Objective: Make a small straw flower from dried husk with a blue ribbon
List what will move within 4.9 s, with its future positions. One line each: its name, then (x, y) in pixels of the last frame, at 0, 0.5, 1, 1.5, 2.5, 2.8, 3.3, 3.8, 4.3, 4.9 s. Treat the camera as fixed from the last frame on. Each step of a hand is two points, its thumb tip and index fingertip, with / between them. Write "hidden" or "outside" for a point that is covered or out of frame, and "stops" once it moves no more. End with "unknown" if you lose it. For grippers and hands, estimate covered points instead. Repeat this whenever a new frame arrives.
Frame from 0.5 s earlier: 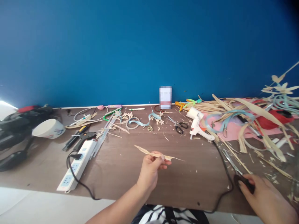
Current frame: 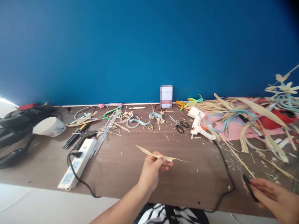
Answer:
large black-handled scissors: (219, 180) (191, 186) (188, 182) (187, 185) (192, 187) (192, 186) (192, 186) (193, 187) (194, 190) (191, 162)
left hand: (167, 156)/(164, 160) (166, 158)/(164, 160) (170, 161)/(167, 163) (169, 162)/(167, 165) (164, 164)/(166, 166) (165, 164)/(165, 165) (166, 165)/(164, 165) (165, 165)/(164, 166) (164, 164)/(162, 165) (170, 164)/(168, 164)

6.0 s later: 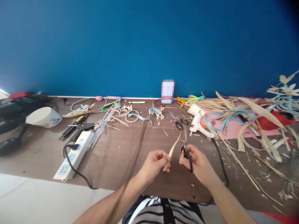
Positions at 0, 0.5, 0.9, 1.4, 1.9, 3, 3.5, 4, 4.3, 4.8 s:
dried husk strip: (171, 154) (166, 150) (168, 153) (169, 154) (164, 162) (169, 155) (160, 145) (161, 146) (163, 147) (165, 151)
large black-handled scissors: (186, 149) (186, 172) (185, 172) (186, 172) (185, 169) (177, 152) (180, 171) (180, 174) (180, 174) (176, 171)
left hand: (172, 156)/(169, 162) (166, 154)/(164, 158) (168, 156)/(165, 160) (170, 157)/(166, 160) (169, 156)/(167, 159) (170, 156)/(170, 158) (159, 145)/(160, 146) (160, 145)/(160, 146) (162, 147)/(163, 150) (165, 151)/(165, 154)
right hand: (178, 160)/(184, 157) (185, 181)/(191, 180) (184, 180)/(192, 179) (182, 178)/(192, 177) (181, 174)/(190, 175) (167, 159)/(174, 156) (182, 176)/(183, 183) (181, 180)/(184, 187) (179, 179)/(182, 186) (176, 174)/(178, 184)

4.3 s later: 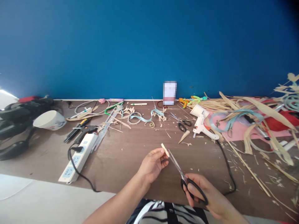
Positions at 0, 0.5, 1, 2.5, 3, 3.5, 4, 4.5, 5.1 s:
dried husk strip: (165, 150) (168, 154) (171, 158) (169, 154) (164, 151) (164, 150) (166, 153) (171, 158) (171, 160)
large black-handled scissors: (184, 178) (180, 175) (180, 174) (188, 170) (190, 183) (190, 182) (190, 183) (185, 179) (183, 178)
left hand: (165, 150)/(166, 153) (168, 154)/(168, 157) (170, 156)/(171, 161) (167, 152)/(168, 154) (163, 150)/(162, 151) (162, 149)/(161, 152) (165, 152)/(164, 154) (170, 157)/(170, 161) (171, 158)/(172, 161)
right hand: (183, 184)/(186, 190) (180, 178)/(182, 188) (181, 175)/(183, 187) (184, 179)/(186, 176) (190, 196)/(197, 195) (190, 194)/(196, 195) (189, 194)/(195, 194) (184, 189)/(190, 190) (181, 183)/(187, 189)

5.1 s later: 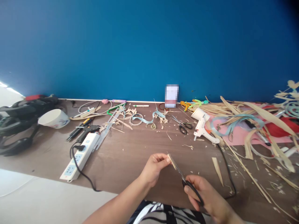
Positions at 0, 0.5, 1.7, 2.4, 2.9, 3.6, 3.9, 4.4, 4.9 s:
dried husk strip: (172, 162) (176, 163) (171, 165) (170, 158) (167, 156) (167, 154) (168, 155) stops
large black-handled scissors: (184, 180) (188, 158) (183, 172) (183, 172) (183, 171) (186, 173) stops
left hand: (172, 159)/(173, 163) (176, 161)/(175, 165) (174, 161)/(171, 164) (169, 155)/(168, 158) (167, 153)/(166, 156) (166, 151)/(167, 156) (167, 152)/(168, 157) stops
right hand: (181, 185)/(187, 192) (176, 166)/(181, 163) (180, 181)/(187, 179) (180, 181)/(184, 179) (184, 183)/(189, 179) (187, 185)/(194, 183) stops

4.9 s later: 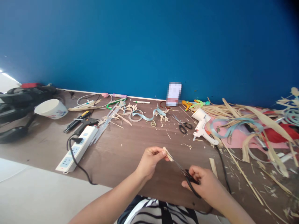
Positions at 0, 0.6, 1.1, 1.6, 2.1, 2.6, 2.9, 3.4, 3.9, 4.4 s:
dried husk strip: (168, 154) (169, 155) (170, 156) (170, 156) (171, 156) (170, 156) (171, 157) (171, 160) (171, 156) (169, 155)
large black-handled scissors: (185, 173) (185, 173) (184, 172) (185, 172) (184, 171) (184, 170) (186, 169) (181, 154) (183, 155) (183, 156)
left hand: (168, 152)/(169, 157) (169, 152)/(170, 158) (169, 153)/(170, 158) (170, 153)/(170, 158) (170, 154)/(171, 159) (169, 153)/(171, 159) (170, 153)/(171, 158) (170, 159)/(170, 161) (171, 156)/(170, 156) (169, 152)/(168, 157)
right hand: (183, 182)/(192, 183) (183, 182)/(193, 184) (183, 181)/(191, 183) (182, 180)/(192, 182) (182, 179)/(192, 181) (182, 178)/(193, 181) (182, 172)/(192, 176) (176, 164)/(175, 161) (172, 159)/(177, 159) (175, 162)/(178, 161)

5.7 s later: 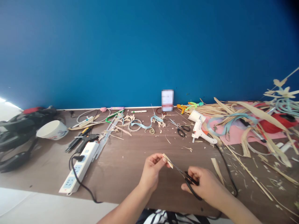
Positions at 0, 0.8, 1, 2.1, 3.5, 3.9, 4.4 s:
dried husk strip: (168, 161) (170, 164) (170, 165) (174, 166) (175, 168) (176, 174) (174, 167)
large black-handled scissors: (185, 177) (184, 175) (184, 175) (184, 159) (187, 158) (182, 162) (184, 158)
left hand: (167, 157)/(168, 161) (169, 160)/(169, 164) (170, 161)/(170, 165) (172, 162)/(174, 166) (175, 172)/(173, 174) (179, 174)/(178, 176) (177, 167)/(175, 170)
right hand: (184, 185)/(193, 185) (184, 185)/(193, 183) (184, 185)/(194, 184) (175, 166)/(179, 165) (179, 167)/(180, 163) (177, 168)/(178, 164) (175, 165)/(177, 162)

